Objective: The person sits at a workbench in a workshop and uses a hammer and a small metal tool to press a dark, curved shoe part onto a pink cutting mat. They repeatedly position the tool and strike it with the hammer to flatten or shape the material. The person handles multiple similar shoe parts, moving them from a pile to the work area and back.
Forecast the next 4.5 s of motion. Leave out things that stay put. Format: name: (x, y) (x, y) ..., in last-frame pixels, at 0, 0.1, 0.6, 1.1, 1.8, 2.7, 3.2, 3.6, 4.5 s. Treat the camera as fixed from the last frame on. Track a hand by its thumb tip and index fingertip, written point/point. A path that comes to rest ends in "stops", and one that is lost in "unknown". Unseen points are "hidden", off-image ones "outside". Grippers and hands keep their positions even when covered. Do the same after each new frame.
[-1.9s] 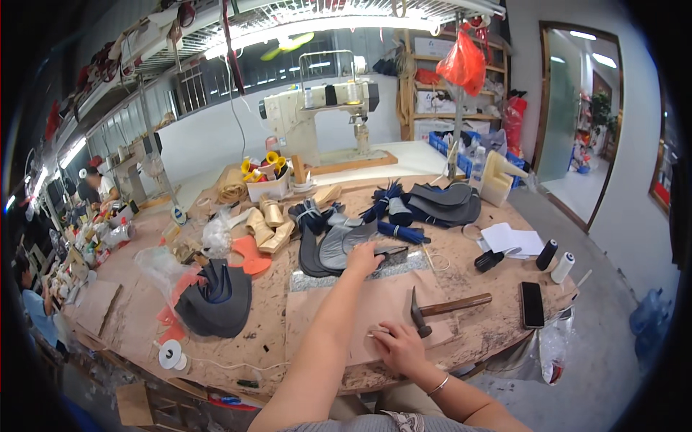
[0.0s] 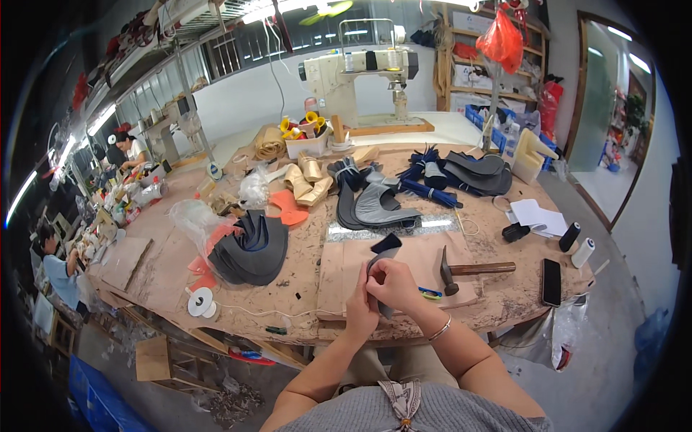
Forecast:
dark gray curved shoe upper: (378, 259) (374, 267) (379, 270) (380, 270) (393, 272) (378, 264) (354, 265) (345, 253) (349, 273)
translucent backing film: hidden hidden hidden hidden hidden (384, 275) (529, 305) hidden hidden
left hand: (371, 289)/(362, 262) (371, 286)/(360, 262) (375, 295)/(370, 266) (371, 288)/(369, 268) (366, 289)/(369, 278) (354, 267)/(354, 261) (329, 253)/(335, 249) (324, 259)/(329, 243) (401, 267)/(385, 239)
right hand: (370, 276)/(374, 274) (378, 270)/(382, 270) (375, 284)/(378, 281) (376, 286)/(381, 283) (372, 296)/(374, 290) (401, 275)/(405, 273) (536, 338)/(540, 340) (455, 310)/(458, 306) (455, 313)/(454, 304)

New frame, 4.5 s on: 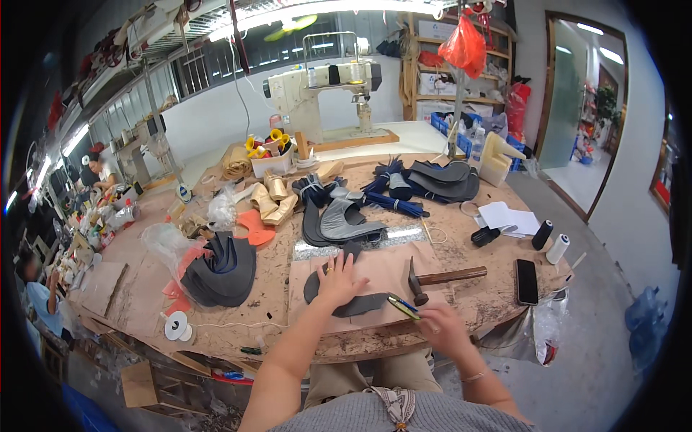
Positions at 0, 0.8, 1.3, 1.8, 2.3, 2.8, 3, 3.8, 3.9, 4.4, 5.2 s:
dark gray curved shoe upper: (318, 289) (338, 298) (330, 294) (330, 294) (331, 289) (331, 291) (330, 292) (328, 289) (329, 291) (331, 298) (332, 299)
wooden-handled hammer: (435, 279) (435, 279) (439, 278) (449, 291) (450, 283) (444, 278) (438, 269) (426, 268) (420, 270) (438, 275) (446, 276)
yellow and blue thread snips: (404, 307) (390, 261) stops
thin white cord: (254, 324) (254, 324) (262, 322) (286, 316) (300, 317) (295, 322) (292, 324) (281, 321) (280, 322) (288, 324) (293, 323)
left hand: (370, 280)/(351, 253) (336, 274)/(331, 263) (328, 328)/(327, 324) (361, 305)/(362, 301) (388, 305)/(387, 304) (391, 302)/(388, 302) (391, 302)/(387, 302) (379, 308)/(378, 305) (384, 304)/(378, 301) (389, 308)/(389, 302) (390, 308)/(393, 305)
right hand: (427, 322)/(425, 313) (407, 262)/(411, 254) (412, 283)/(418, 269) (417, 293)/(440, 271) (417, 287)/(423, 288) (410, 284)/(417, 286) (402, 276)/(409, 280) (393, 276)/(400, 280) (393, 275)/(400, 279) (409, 278)/(416, 280) (414, 279)/(421, 282)

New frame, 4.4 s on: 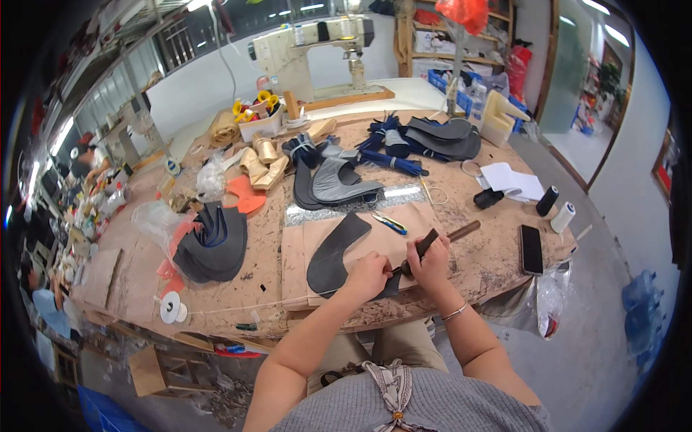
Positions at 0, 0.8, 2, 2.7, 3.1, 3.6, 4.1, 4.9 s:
dark gray curved shoe upper: (325, 267) (326, 269) (327, 268) (326, 270) (329, 273) (329, 272) (349, 275) (355, 264)
wooden-handled hammer: (440, 241) (447, 243) (446, 232) (437, 229) (441, 228) (428, 229) stops
thin white cord: (279, 301) (278, 303) (277, 303) (272, 305) (268, 307) (266, 307) (273, 312) (274, 308)
left hand: (388, 274)/(388, 268) (388, 275)/(392, 271) (387, 279)/(395, 272) (382, 280)/(383, 278) (380, 280)/(382, 279) (372, 282)/(375, 281) (389, 273)/(388, 270) (378, 287)/(375, 281)

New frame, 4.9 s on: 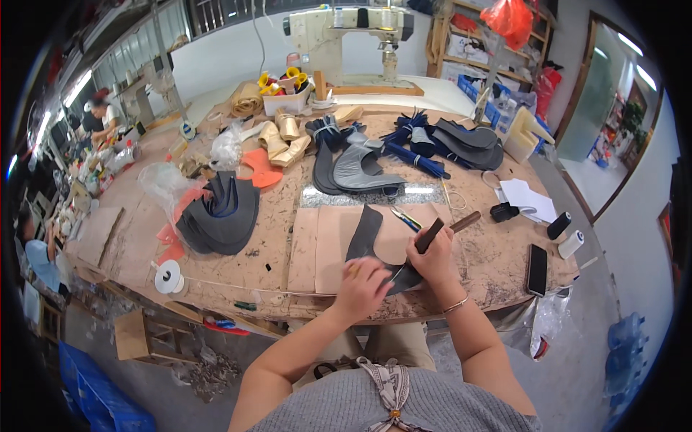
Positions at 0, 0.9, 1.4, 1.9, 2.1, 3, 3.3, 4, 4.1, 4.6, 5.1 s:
dark gray curved shoe upper: (365, 256) (363, 275) (368, 281) (378, 282) (383, 285) (390, 288) (397, 292) (405, 290) (405, 289) (408, 290) (401, 287)
wooden-handled hammer: (444, 231) (443, 234) (444, 236) (434, 233) (434, 236) (451, 225) (454, 237) (454, 236) (464, 236) (449, 241) (450, 243)
thin white cord: (276, 291) (319, 262) (278, 265) (280, 273) (278, 273) (273, 285) (277, 289) stops
left hand: (386, 283)/(384, 276) (328, 245)/(329, 238) (383, 268)/(385, 266) (380, 270)/(385, 270) (385, 269)/(386, 268) (390, 270)/(392, 266) (396, 271)/(399, 271) (395, 271)/(398, 271) (394, 272)/(397, 272) (398, 277)/(397, 269) (347, 281)/(346, 278)

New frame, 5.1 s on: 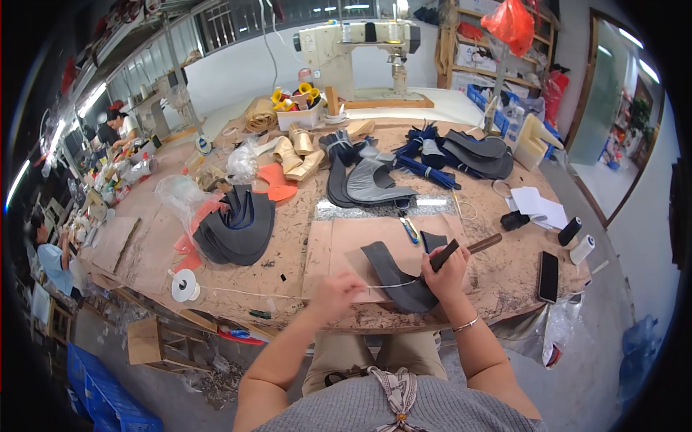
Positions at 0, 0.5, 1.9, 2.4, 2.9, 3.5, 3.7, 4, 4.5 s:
dark gray curved shoe upper: (413, 296) (413, 296) (424, 290) (420, 291) (413, 287) (418, 289) (422, 289) (431, 290) (424, 291)
left hand: (360, 291)/(359, 288) (377, 275)/(377, 263) (407, 281)/(408, 281) (401, 283)/(397, 272) (357, 292)/(354, 290) (396, 276)/(397, 270) (407, 285)/(408, 282) (417, 285)/(419, 283) (411, 285)/(412, 284)

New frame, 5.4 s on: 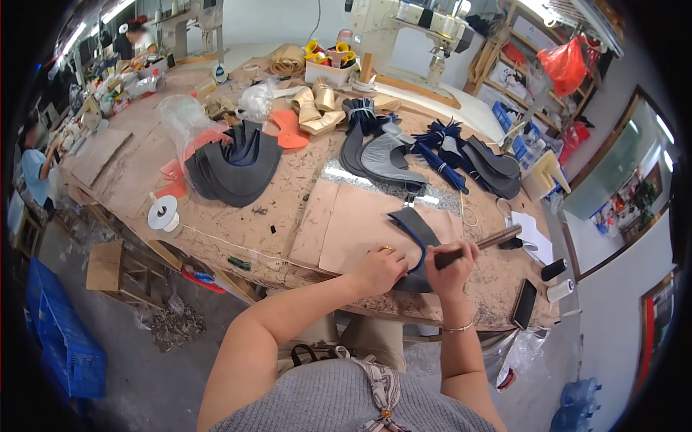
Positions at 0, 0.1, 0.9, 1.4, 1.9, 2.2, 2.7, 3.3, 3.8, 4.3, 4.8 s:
dark gray curved shoe upper: (419, 274) (414, 277) (403, 279) (399, 277) (399, 277) (397, 278) (389, 282) (405, 278) (407, 274) (400, 274) (430, 254)
wooden-handled hammer: (470, 248) (455, 251) (453, 250) (452, 252) (452, 253) (452, 253) (446, 247) (467, 251) (462, 244) (448, 238) (434, 237)
thin white cord: (276, 257) (276, 259) (290, 261) (288, 261) (336, 243) (301, 238) (294, 237) (286, 247) (280, 245) stops
left hand: (403, 274)/(400, 271) (403, 273)/(400, 270) (365, 279)/(364, 264) (356, 277)/(352, 272) (328, 242)/(325, 241) (378, 255)/(381, 251) (385, 271)/(389, 269) (390, 267)/(394, 266) (384, 266)/(386, 265) (378, 264)/(379, 262) (373, 264)/(374, 262)
right hand: (430, 250)/(438, 254) (424, 251)/(432, 254) (418, 249)/(425, 253) (415, 249)/(423, 253) (417, 249)/(424, 253) (418, 249)/(425, 252) (408, 247)/(416, 250) (428, 247)/(435, 252) (422, 243)/(431, 247) (411, 239)/(420, 243) (401, 241)/(409, 244)

